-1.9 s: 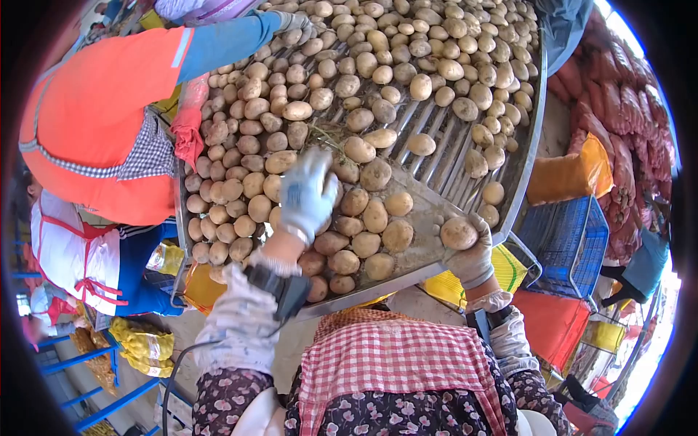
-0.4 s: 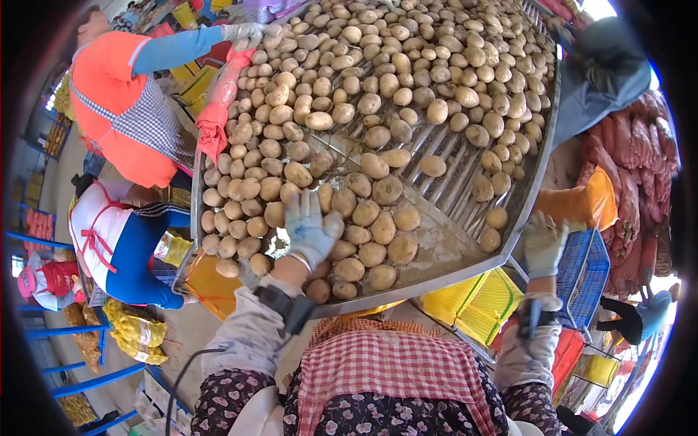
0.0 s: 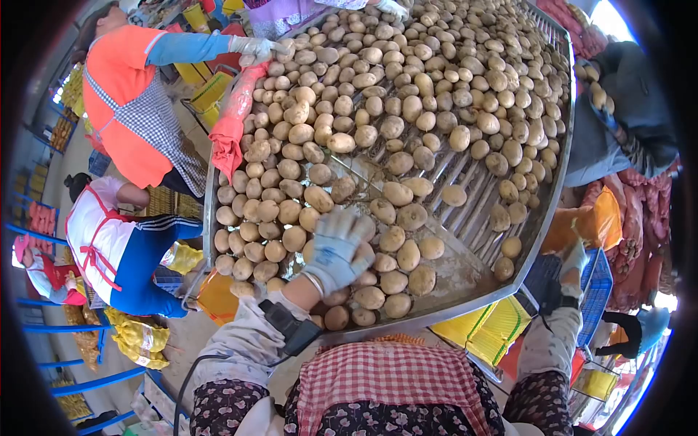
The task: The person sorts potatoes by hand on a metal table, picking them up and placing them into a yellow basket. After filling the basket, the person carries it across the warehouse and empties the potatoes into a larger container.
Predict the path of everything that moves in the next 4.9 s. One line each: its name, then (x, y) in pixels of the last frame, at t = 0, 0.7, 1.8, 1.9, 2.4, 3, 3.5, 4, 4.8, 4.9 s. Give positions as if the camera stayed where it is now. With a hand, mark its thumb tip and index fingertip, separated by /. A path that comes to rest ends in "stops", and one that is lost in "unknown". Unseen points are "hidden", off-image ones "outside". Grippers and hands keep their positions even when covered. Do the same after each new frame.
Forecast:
pair of large potatoes: hidden hidden (434, 196) (436, 199) (428, 199) (491, 266) hidden hidden hidden hidden
smooth tan potato: hidden hidden (304, 90) (318, 104) (367, 157) (477, 250) hidden hidden hidden hidden
oval tan potato: hidden hidden hidden hidden hidden hidden hidden (470, 138) (437, 133) (406, 158)
left hand: (366, 247)/(359, 208) (356, 153)/(351, 132) (342, 136)/(337, 125) (315, 107)/(313, 87) (355, 132)/(367, 153) (349, 218)/(341, 191) (369, 230)/(366, 199) (355, 232)/(345, 200) (384, 164)/(377, 146) (383, 145)/(392, 145)
right hand: (577, 234)/(577, 236) (426, 203)/(419, 189) (448, 177)/(426, 179) (450, 184)/(428, 185) (454, 179)/(414, 172) (523, 257)/(491, 239) (538, 309)/(550, 300) (480, 216)/(489, 201) (444, 138)/(453, 112) (462, 120)/(472, 95)

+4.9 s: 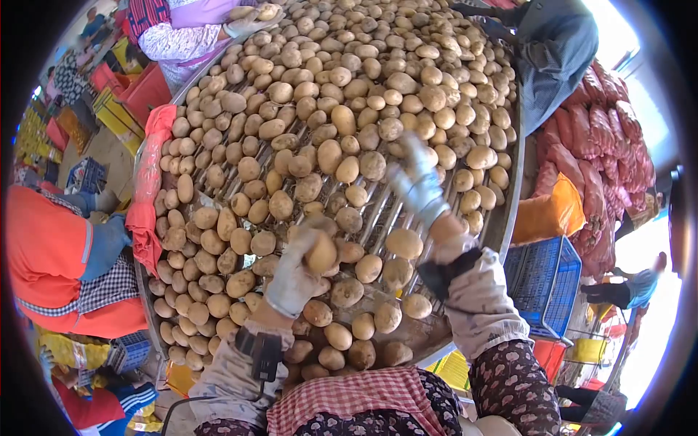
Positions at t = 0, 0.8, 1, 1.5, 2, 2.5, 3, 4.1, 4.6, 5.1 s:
oval tan potato: (320, 253) (272, 279) (274, 277) (293, 291) (346, 341) (395, 378) (491, 365) hidden hidden hidden
large tan potato: (404, 243) (277, 237) (271, 236) (279, 243) (374, 305) (402, 315) (486, 341) hidden hidden hidden
oblong pale potato: (328, 156) (328, 156) (326, 157) (375, 241) (435, 284) (479, 315) (509, 337) hidden hidden hidden
left hand: (291, 238)/(305, 225) (246, 242)/(292, 232) (240, 243)/(283, 229) (248, 255)/(295, 236) (370, 336)/(356, 304) (387, 389)/(377, 341) (278, 349)/(260, 329) (307, 239)/(304, 221) (315, 220)/(316, 215) (289, 235)/(286, 217)
right hand: (388, 176)/(400, 138) (327, 189)/(326, 160) (321, 173)/(320, 142) (382, 216)/(358, 211) (391, 284)/(343, 286) (428, 306)/(387, 303) (507, 339)/(497, 333) (399, 326)/(399, 308) (373, 234)/(363, 223) (344, 225)/(350, 203)

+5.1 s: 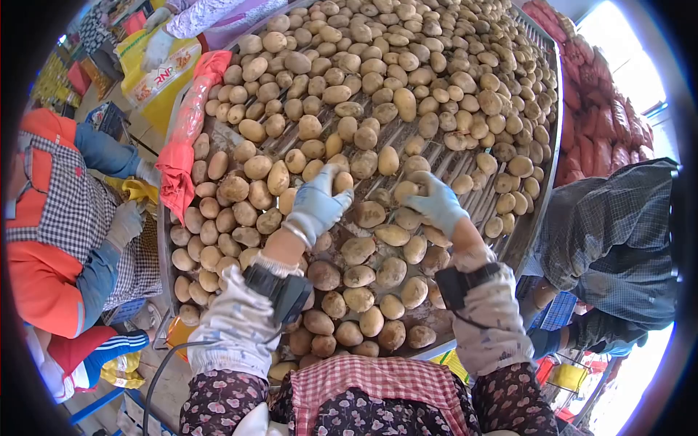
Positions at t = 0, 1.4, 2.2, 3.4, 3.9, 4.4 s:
handful of small potatoes: hidden (424, 274) (424, 277) (525, 393) hidden hidden
oval yellow potato: hidden (313, 125) (390, 222) (460, 373) hidden hidden
left hand: (349, 200)/(346, 182) (321, 156)/(314, 134) (380, 221)/(384, 208) (468, 370)/(466, 357) (516, 382)/(524, 360) unknown
right hand: (404, 199)/(408, 181) (453, 252)/(414, 235) (450, 256)/(420, 243) (537, 399)/(536, 381) (530, 373)/(524, 357) unknown

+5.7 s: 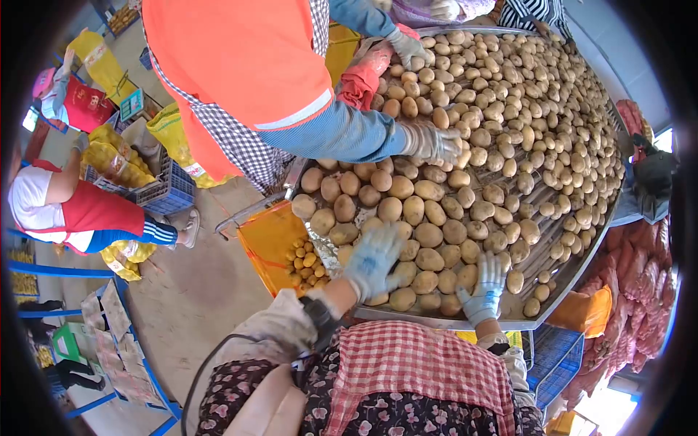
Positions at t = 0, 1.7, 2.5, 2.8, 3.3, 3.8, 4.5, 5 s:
pair of round potatoes: hidden hidden (470, 259) (498, 281) (477, 300) (474, 303) (479, 313) (498, 316)
round tan potato: hidden hidden hidden hidden hidden (391, 271) (442, 286) (503, 294)
left hand: (401, 269)/(400, 228) (409, 259)/(421, 243) (347, 237)/(342, 213) (381, 236)/(383, 211) (374, 286)/(371, 261) (402, 282)/(388, 256) (443, 301)/(442, 267) (423, 290)/(422, 258)
right hand: (458, 286)/(480, 254) (471, 275)/(466, 264) (458, 267)/(476, 251) (510, 266)/(496, 261) (499, 287)/(477, 279) (488, 281)/(472, 275) (491, 292)/(471, 285) (523, 292)/(496, 284)

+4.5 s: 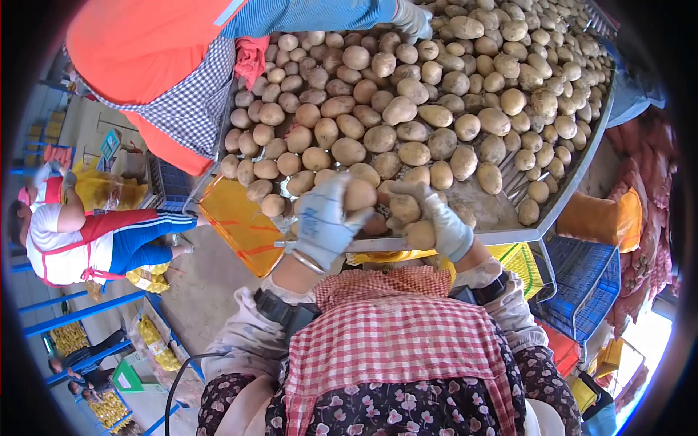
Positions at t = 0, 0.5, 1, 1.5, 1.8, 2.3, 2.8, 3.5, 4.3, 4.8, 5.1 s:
pair of round potatoes: (412, 221) (452, 224) (485, 237) (529, 250) (553, 266) hidden hidden hidden hidden hidden hidden
round tan potato: (359, 196) (451, 192) (494, 200) hidden hidden hidden hidden hidden hidden hidden hidden
left hand: (368, 215)/(349, 174) (350, 208)/(339, 173) (396, 184)/(395, 146) (444, 186)/(444, 149) (438, 176)/(434, 157) (418, 172)/(406, 133) (361, 178)/(342, 142) (346, 213)/(324, 175) (314, 189)/(299, 159) (323, 172)/(299, 131) (323, 163)/(304, 125)
right hand: (417, 190)/(393, 187) (481, 184)/(439, 182) (517, 196)/(474, 193) (552, 227)/(527, 222) (574, 264)/(559, 244) (574, 367)/(574, 360) (462, 229)/(471, 204) (381, 230)/(369, 200) (350, 177)/(350, 157) (402, 105)/(393, 109) (392, 156)/(392, 143)

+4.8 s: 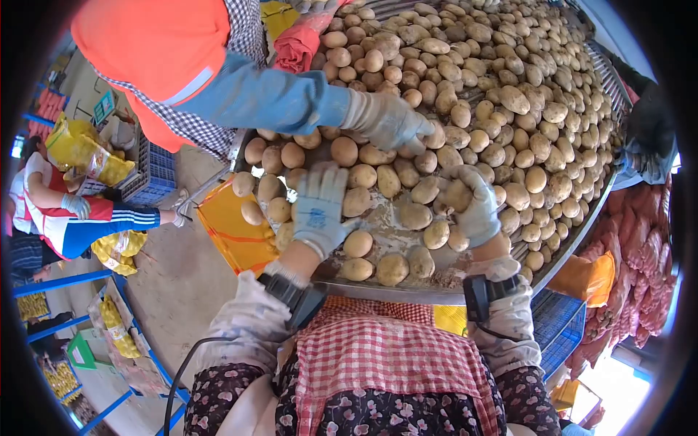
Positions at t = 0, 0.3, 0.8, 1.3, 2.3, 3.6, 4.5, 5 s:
handful of dirty potatoes: hidden hidden hidden hidden (448, 194) (497, 210) (522, 246) (496, 358)
left hand: (356, 216)/(342, 168) (362, 209)/(353, 165) (370, 267)/(378, 222) (348, 211)/(341, 170) (349, 177)/(339, 141) (350, 163)/(338, 132) (369, 146)/(380, 104) (372, 147)/(371, 118)
right hand: (463, 180)/(449, 178) (429, 217)/(431, 203) (413, 239)/(423, 219) (418, 209)/(416, 201) (434, 190)/(437, 170) (507, 198)/(483, 193) (535, 249)/(523, 222) (516, 352)/(506, 350)

